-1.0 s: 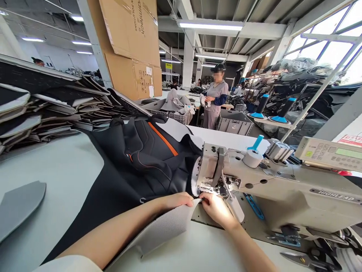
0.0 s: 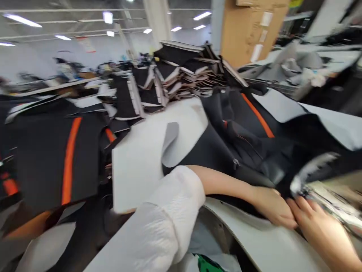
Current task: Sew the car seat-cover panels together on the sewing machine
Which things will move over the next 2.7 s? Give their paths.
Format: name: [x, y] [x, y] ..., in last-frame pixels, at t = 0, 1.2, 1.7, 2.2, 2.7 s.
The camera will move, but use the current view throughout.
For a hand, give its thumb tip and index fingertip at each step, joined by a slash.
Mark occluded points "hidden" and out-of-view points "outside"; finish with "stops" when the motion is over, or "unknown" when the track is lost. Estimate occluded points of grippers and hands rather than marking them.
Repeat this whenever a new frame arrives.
black seat cover with orange stripe and grey backing: [246, 147] [255, 143] [256, 143] [255, 140] [238, 148]
left hand: [292, 229]/[277, 228] [291, 191]/[289, 196] [290, 193]/[292, 199] [292, 194]/[291, 196] [225, 148]/[217, 151]

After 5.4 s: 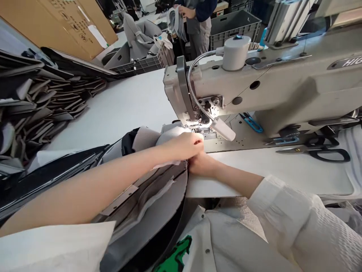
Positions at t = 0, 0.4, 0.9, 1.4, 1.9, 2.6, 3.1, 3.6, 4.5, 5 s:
black seat cover with orange stripe and grey backing: [122, 189] [128, 180] [131, 179] [130, 182] [132, 181] [130, 185] [131, 186] [130, 156] [116, 176] [122, 167]
left hand: [197, 148]/[193, 154] [184, 139]/[181, 137] [184, 141]/[195, 137] [185, 142]/[195, 141] [189, 146]/[195, 138] [183, 157]/[193, 145] [191, 146]/[197, 138] [198, 140]/[202, 143] [183, 163]/[180, 152] [185, 167]/[188, 171]
right hand: [190, 169]/[189, 170] [187, 158]/[185, 160] [195, 164]/[190, 158] [199, 162]/[193, 158] [193, 169]/[185, 162] [185, 181]/[178, 173] [187, 182]/[183, 179] [190, 171]/[190, 173] [186, 197]/[179, 181] [188, 185]/[183, 176]

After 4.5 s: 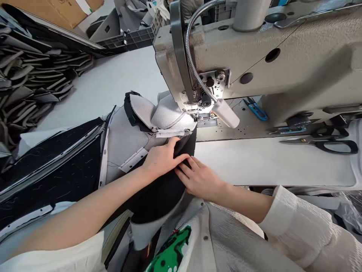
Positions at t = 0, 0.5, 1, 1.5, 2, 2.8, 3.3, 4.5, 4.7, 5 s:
black seat cover with orange stripe and grey backing: [105, 162] [110, 153] [113, 151] [120, 140] [119, 140] [121, 137] [120, 141] [121, 139] [121, 136] [124, 136]
left hand: [180, 151]/[177, 139] [181, 155]/[185, 160] [186, 146]/[191, 148] [188, 135]/[193, 134] [186, 135]/[194, 134] [190, 135]/[195, 133] [176, 143]/[188, 143] [187, 136]/[194, 126] [185, 132]/[193, 125] [187, 137]/[193, 127]
right hand: [182, 185]/[175, 169] [185, 174]/[179, 165] [190, 164]/[185, 156] [194, 149]/[187, 143] unknown

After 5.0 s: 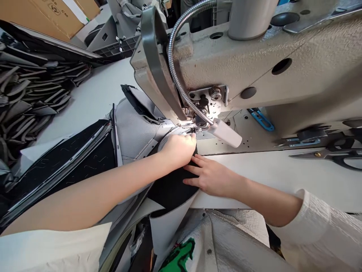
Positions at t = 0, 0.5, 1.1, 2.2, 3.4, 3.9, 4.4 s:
black seat cover with orange stripe and grey backing: [112, 159] [113, 158] [118, 152] [107, 182] [125, 167] [128, 165] [129, 165]
left hand: [185, 152]/[191, 140] [182, 154]/[192, 136] [183, 158]/[193, 138] [173, 195]/[177, 189] [189, 153]/[193, 135] [186, 161]/[192, 140] [185, 162]/[190, 140]
right hand: [194, 184]/[183, 183] [197, 203]/[183, 201] [176, 192]/[163, 187] [167, 204]/[169, 206] [161, 213]/[160, 219] [157, 218]/[156, 227] [158, 220]/[159, 230]

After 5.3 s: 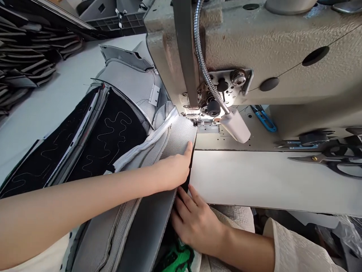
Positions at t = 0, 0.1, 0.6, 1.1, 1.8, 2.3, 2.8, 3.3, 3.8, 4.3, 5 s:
black seat cover with orange stripe and grey backing: [124, 155] [124, 155] [119, 156] [114, 171] [109, 161] [113, 158] [114, 148] [112, 137] [112, 124] [111, 119] [115, 102]
left hand: [185, 166]/[189, 142] [185, 167]/[190, 144] [206, 162]/[195, 136] [162, 230]/[171, 200] [151, 215]/[172, 189] [161, 208]/[177, 182] [166, 185]/[178, 160] [169, 158]/[188, 145] [178, 146]/[191, 143] [184, 141]/[192, 141] [190, 123]/[192, 123]
right hand: [177, 217]/[171, 207] [177, 219]/[171, 206] [190, 204]/[182, 199] [181, 225]/[177, 218] [178, 227]/[174, 225] [182, 227]/[178, 229] [185, 211]/[179, 202] [191, 199]/[183, 189] [191, 184]/[184, 172] [192, 171]/[186, 162] [192, 159]/[187, 150]

